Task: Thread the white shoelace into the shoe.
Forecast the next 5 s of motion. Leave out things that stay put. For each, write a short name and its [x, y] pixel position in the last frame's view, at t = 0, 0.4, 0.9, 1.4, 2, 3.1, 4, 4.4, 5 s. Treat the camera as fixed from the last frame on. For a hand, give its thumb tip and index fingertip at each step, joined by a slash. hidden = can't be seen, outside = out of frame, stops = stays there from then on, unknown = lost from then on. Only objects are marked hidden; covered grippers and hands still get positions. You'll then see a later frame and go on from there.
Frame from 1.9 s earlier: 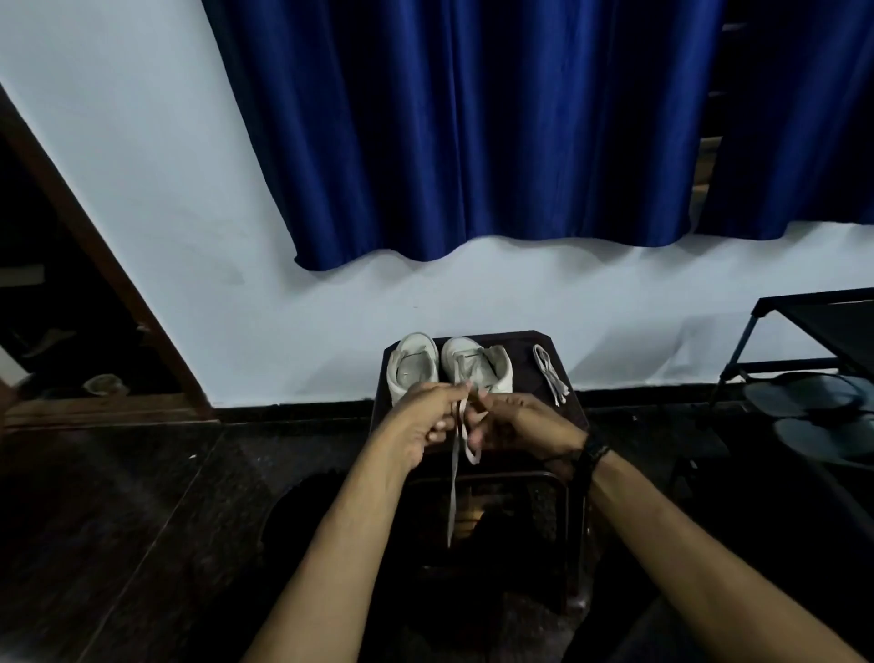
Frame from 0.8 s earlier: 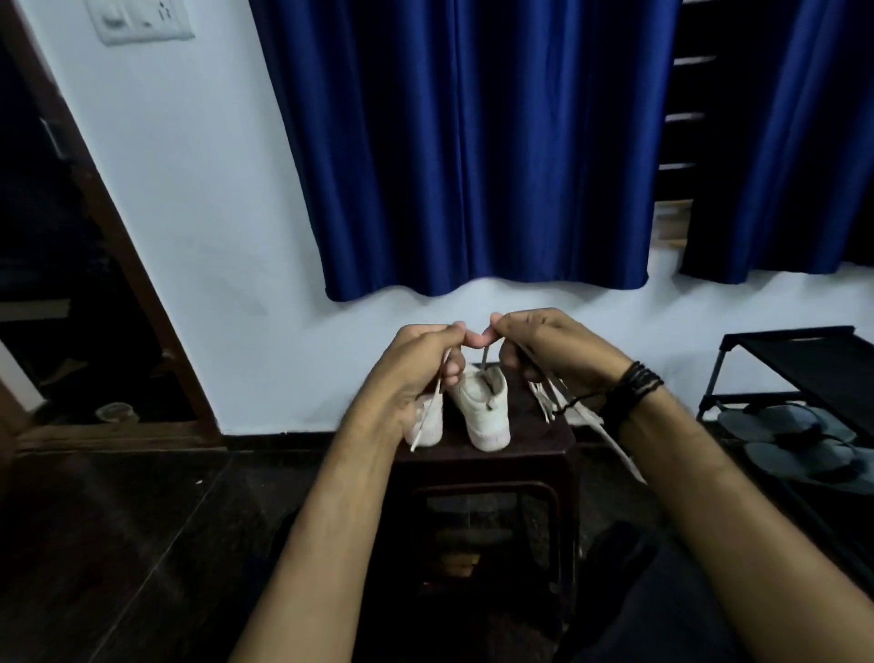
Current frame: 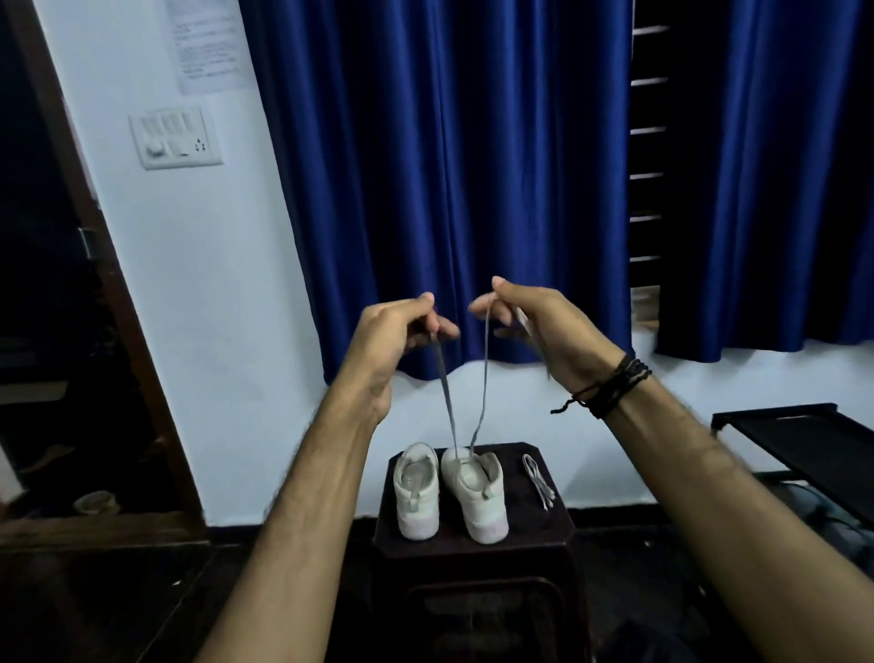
white shoelace: [482, 403] [481, 499] [477, 520] [481, 535] [473, 542] [468, 523] [490, 512] [486, 469] [483, 458]
left hand: [432, 298]/[437, 330] [473, 340]/[456, 372] [436, 469]/[444, 481] [456, 471]/[458, 477] [455, 476]/[462, 485] [457, 460]/[454, 468] [457, 496]/[477, 507] [459, 454]/[471, 454] [463, 396]/[482, 401]
right hand: [489, 281]/[503, 323] [462, 472]/[469, 444] [498, 509]/[467, 499] [458, 462]/[472, 466] [451, 456]/[480, 453] [464, 464]/[462, 471] [479, 459]/[473, 477] [463, 412]/[451, 426] [473, 346]/[455, 377]

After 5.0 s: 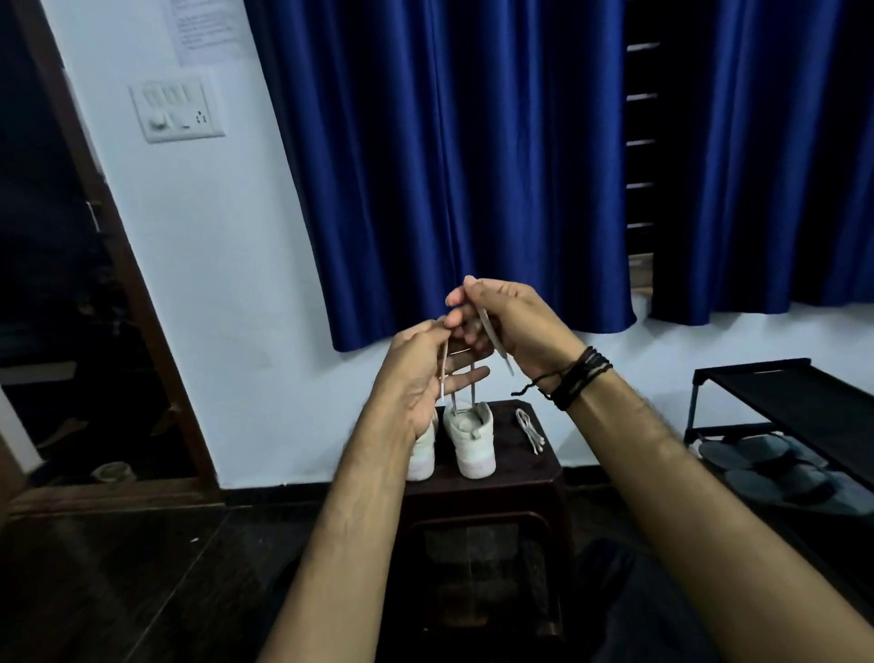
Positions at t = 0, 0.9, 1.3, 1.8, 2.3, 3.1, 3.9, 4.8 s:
white shoelace: [472, 375] [483, 495] [466, 446] [486, 467] [491, 472] [480, 468] stops
left hand: [455, 324]/[471, 327] [524, 456]/[524, 489] [451, 421]/[463, 450] [483, 444]/[492, 443] [491, 457]/[496, 457] [452, 420]/[461, 434] [453, 419]/[461, 434] [463, 420]/[469, 433]
right hand: [463, 279]/[448, 305] [474, 398]/[456, 435] [461, 461]/[451, 476] [490, 406]/[493, 418] [456, 415]/[473, 417] [468, 426]/[470, 428] [484, 427]/[476, 432] [464, 413]/[471, 424]

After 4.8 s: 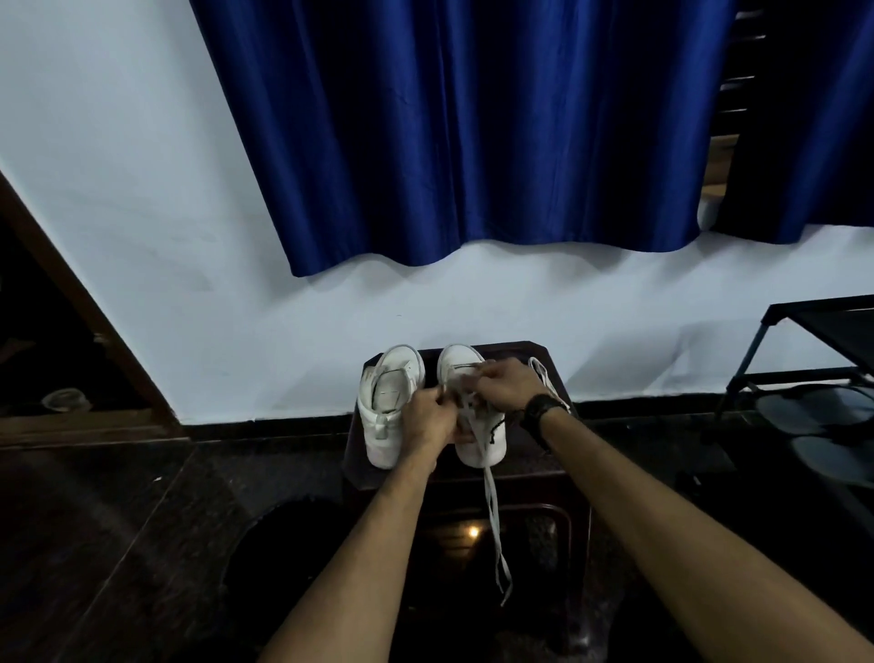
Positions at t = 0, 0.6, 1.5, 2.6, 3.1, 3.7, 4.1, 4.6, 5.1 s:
white shoelace: [485, 462] [484, 462] [483, 465] [481, 443] [509, 423] [508, 411] [459, 432] [454, 439] [451, 437]
left hand: [459, 385]/[468, 402] [450, 404]/[464, 398] [480, 409]/[476, 429] [457, 366]/[443, 391] [471, 373]/[467, 390] [460, 344]/[451, 368] [447, 366]/[445, 381] [448, 380]/[452, 371] [448, 380]/[455, 371]
right hand: [462, 379]/[472, 394] [465, 399]/[463, 403] [481, 372]/[479, 368] [496, 383]/[488, 373] [505, 398]/[498, 389] [489, 326]/[480, 331] [470, 356]/[464, 356] stops

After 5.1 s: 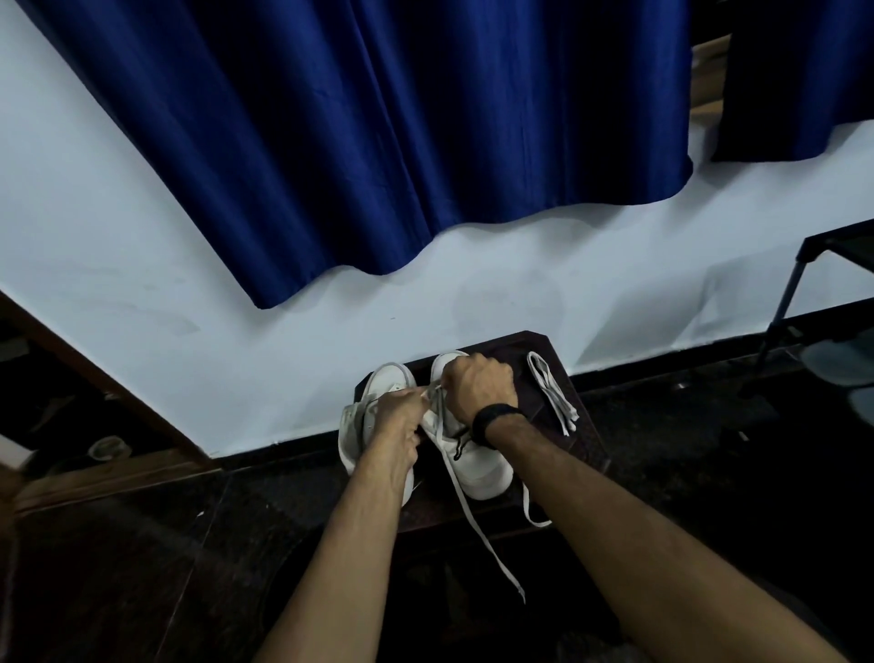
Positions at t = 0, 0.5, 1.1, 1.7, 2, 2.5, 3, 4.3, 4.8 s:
white shoelace: [449, 465] [453, 470] [447, 468] [446, 456] [446, 448] [408, 403] [424, 400] [423, 406] [424, 407]
left hand: [435, 403]/[440, 393] [435, 404]/[443, 400] [430, 411]/[439, 404] [427, 399]/[422, 399] [412, 395]/[413, 393] [304, 385]/[308, 370] [358, 381]/[364, 383] [328, 398]/[323, 383] [369, 381]/[376, 379]
right hand: [453, 376]/[451, 371] [447, 382]/[450, 377] [438, 386]/[454, 372] [443, 388]/[450, 384] [443, 388]/[449, 381] [449, 400]/[456, 375] [446, 396]/[459, 364] [452, 422]/[459, 391] [454, 416]/[468, 390]

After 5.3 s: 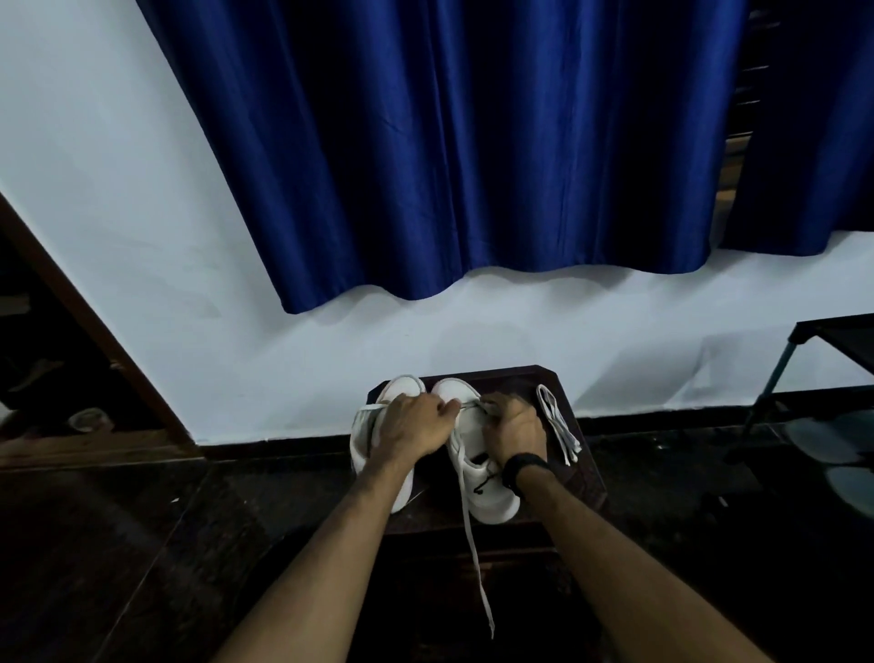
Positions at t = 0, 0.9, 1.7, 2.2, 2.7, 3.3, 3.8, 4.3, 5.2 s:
white shoelace: [457, 440] [451, 453] [454, 405] [463, 404] [463, 400] [467, 403] [486, 402] stops
left hand: [453, 397]/[442, 410] [445, 417]/[454, 420] [467, 350]/[481, 362] [480, 337]/[498, 364] [461, 365]/[474, 366] [449, 390]/[459, 389] [473, 404]/[483, 399] [476, 398]/[474, 394] [479, 405]/[472, 404]
right hand: [493, 418]/[480, 400] [450, 419]/[473, 424] [494, 319]/[496, 350] [469, 342]/[476, 371] [475, 378]/[477, 393] [480, 410]/[498, 415] [507, 400]/[500, 400] [502, 412]/[493, 411] [491, 403]/[484, 403]

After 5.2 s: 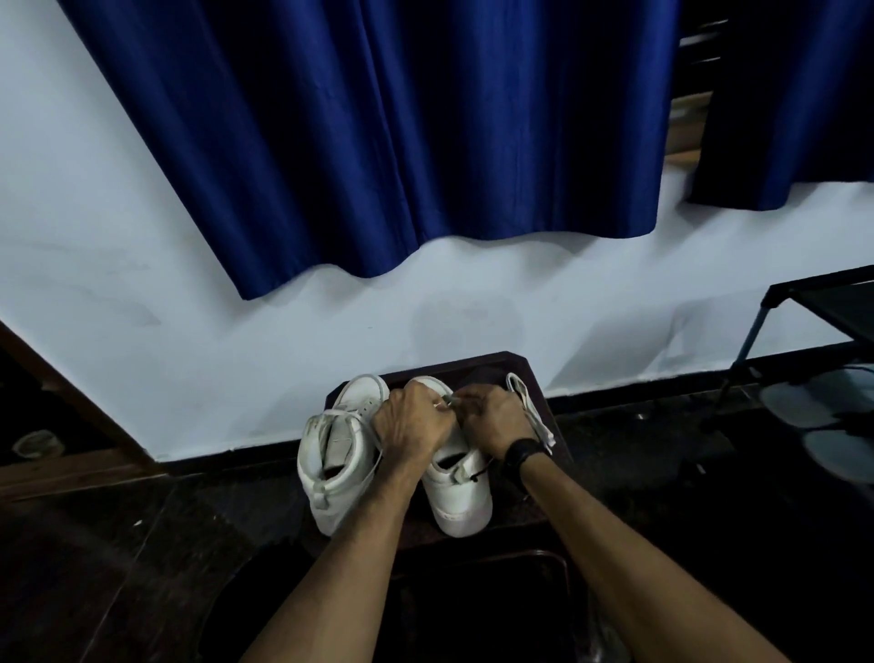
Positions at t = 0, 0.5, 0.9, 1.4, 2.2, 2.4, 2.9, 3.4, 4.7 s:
white sneaker: [455, 462] [454, 460] [456, 459] [455, 457] [451, 456] [451, 457] [452, 456] [450, 467] [443, 483]
white shoelace: [445, 403] [451, 398] [486, 402] [521, 341] [514, 441] [490, 434] [477, 407] [519, 371] [483, 477]
left hand: [443, 403]/[436, 402] [444, 401]/[441, 395] [438, 412]/[434, 402] [444, 413]/[423, 392] [428, 415]/[413, 401] [416, 428]/[407, 415] [414, 429]/[399, 415] [490, 409]/[479, 379] [428, 370]/[433, 382]
right hand: [456, 400]/[449, 401] [468, 397]/[466, 398] [519, 391]/[526, 392] [630, 256]/[626, 255] [527, 327]/[522, 345] [484, 416]/[474, 399] [488, 413]/[487, 424] [558, 259]/[538, 271] [466, 399]/[515, 427]

